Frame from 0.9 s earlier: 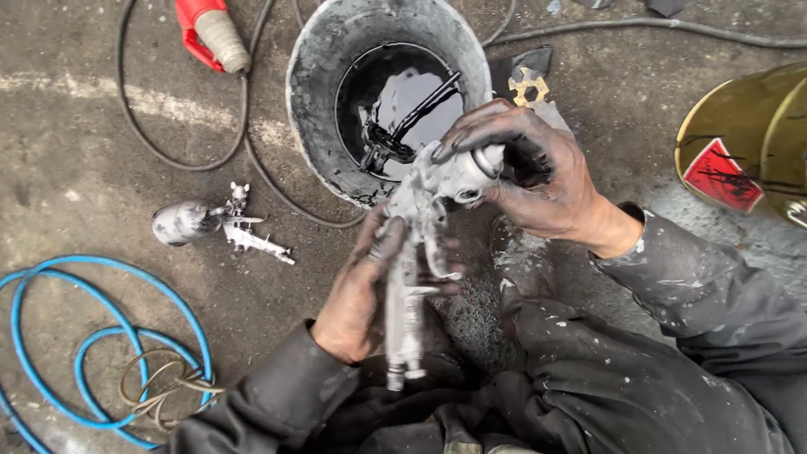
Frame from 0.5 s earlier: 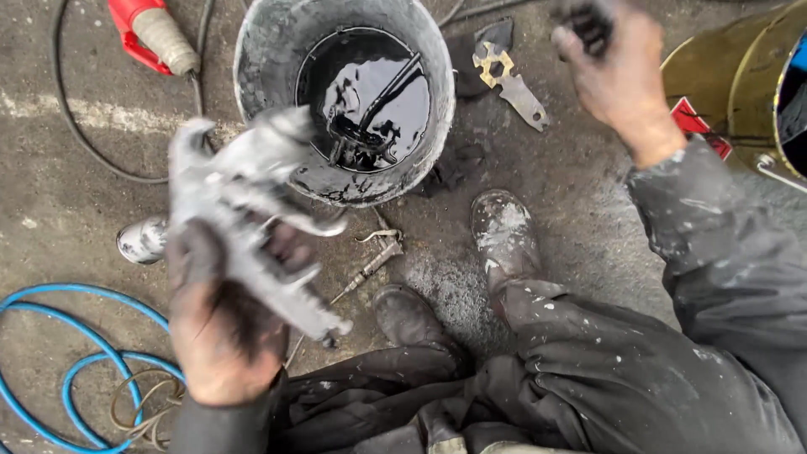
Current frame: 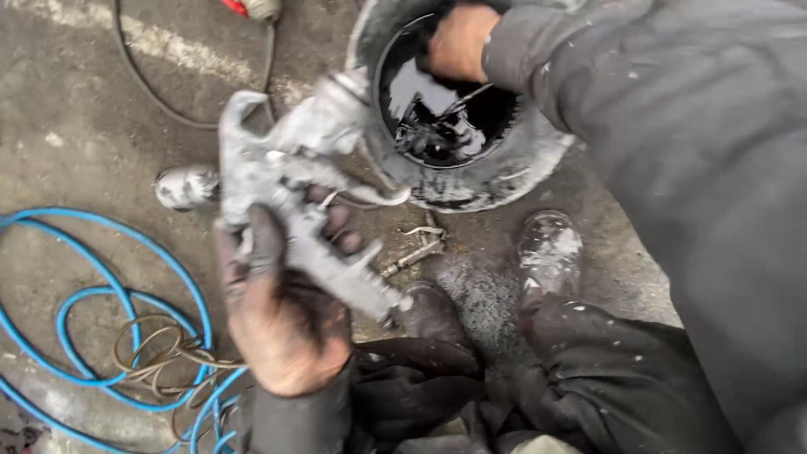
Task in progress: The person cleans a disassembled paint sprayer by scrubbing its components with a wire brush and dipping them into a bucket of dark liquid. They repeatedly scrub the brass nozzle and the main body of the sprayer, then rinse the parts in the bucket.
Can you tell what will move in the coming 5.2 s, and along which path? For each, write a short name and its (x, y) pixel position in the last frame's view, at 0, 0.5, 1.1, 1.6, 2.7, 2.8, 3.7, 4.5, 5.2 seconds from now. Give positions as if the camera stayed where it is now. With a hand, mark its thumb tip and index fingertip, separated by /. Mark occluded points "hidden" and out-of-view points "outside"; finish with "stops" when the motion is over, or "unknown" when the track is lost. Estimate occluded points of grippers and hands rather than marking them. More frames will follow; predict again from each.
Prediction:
silver paint spray gun body: (290, 195) (297, 215) (285, 211) (275, 189) (288, 192) (287, 193) (289, 188) (251, 178) (243, 186)
left hand: (260, 223)/(261, 192) (256, 225)/(279, 197) (247, 217)/(269, 188) (233, 203)/(267, 177) (242, 206)/(276, 180) (242, 206)/(277, 182) (242, 204)/(280, 177) (200, 198)/(251, 173) (187, 202)/(234, 175)
right hand: (431, 65)/(446, 57) (462, 120)/(474, 121) (464, 79)/(437, 91) (509, 109)/(483, 111) (460, 105)/(432, 104) (454, 109)/(461, 119) (472, 96)/(471, 100) (490, 127)/(487, 122) (496, 82)/(500, 76)

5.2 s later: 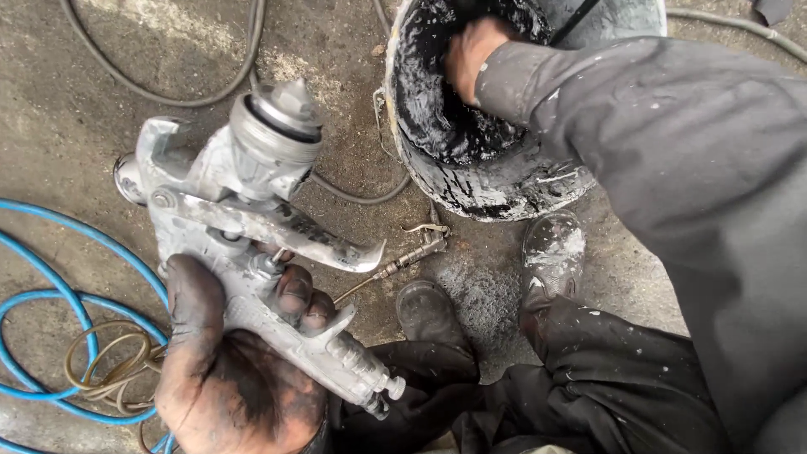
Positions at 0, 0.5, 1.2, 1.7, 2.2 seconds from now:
silver paint spray gun body: (246, 252) (255, 261) (272, 264) (257, 269) (257, 251)
left hand: (180, 283)/(233, 239) (188, 290)/(247, 238) (203, 292)/(257, 242) (186, 299)/(246, 239) (184, 294)/(246, 242)
right hand: (488, 90)/(492, 84) (467, 106)/(464, 115) (509, 109)/(513, 111) (544, 91)/(554, 93) (495, 55)/(484, 56)

